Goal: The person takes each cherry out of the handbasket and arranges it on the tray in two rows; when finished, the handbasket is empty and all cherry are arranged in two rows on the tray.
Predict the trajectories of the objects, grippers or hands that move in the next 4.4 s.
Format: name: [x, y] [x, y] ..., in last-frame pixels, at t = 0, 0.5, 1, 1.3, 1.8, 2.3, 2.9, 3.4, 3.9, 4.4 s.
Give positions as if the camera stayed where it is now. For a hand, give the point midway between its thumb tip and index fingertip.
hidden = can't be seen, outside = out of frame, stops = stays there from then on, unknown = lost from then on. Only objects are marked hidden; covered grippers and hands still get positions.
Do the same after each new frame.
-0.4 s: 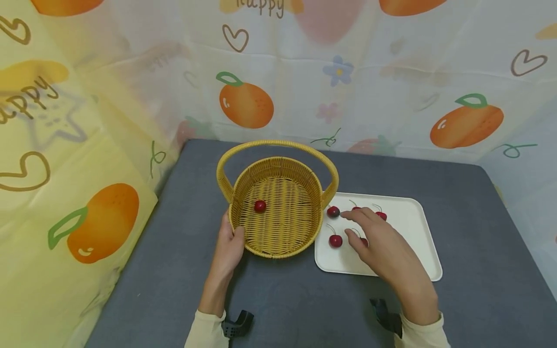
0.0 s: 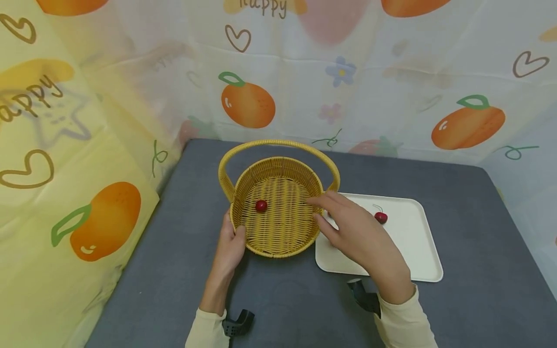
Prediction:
red cherry: [261, 206] [261, 206] [261, 206] [261, 206] [258, 207] [257, 206] [259, 203] [279, 214] [359, 238] [392, 249]
right hand: [305, 211] [265, 195] [250, 198] [251, 206] [254, 210] [255, 209] [261, 207] [274, 218] [350, 240] [384, 248]

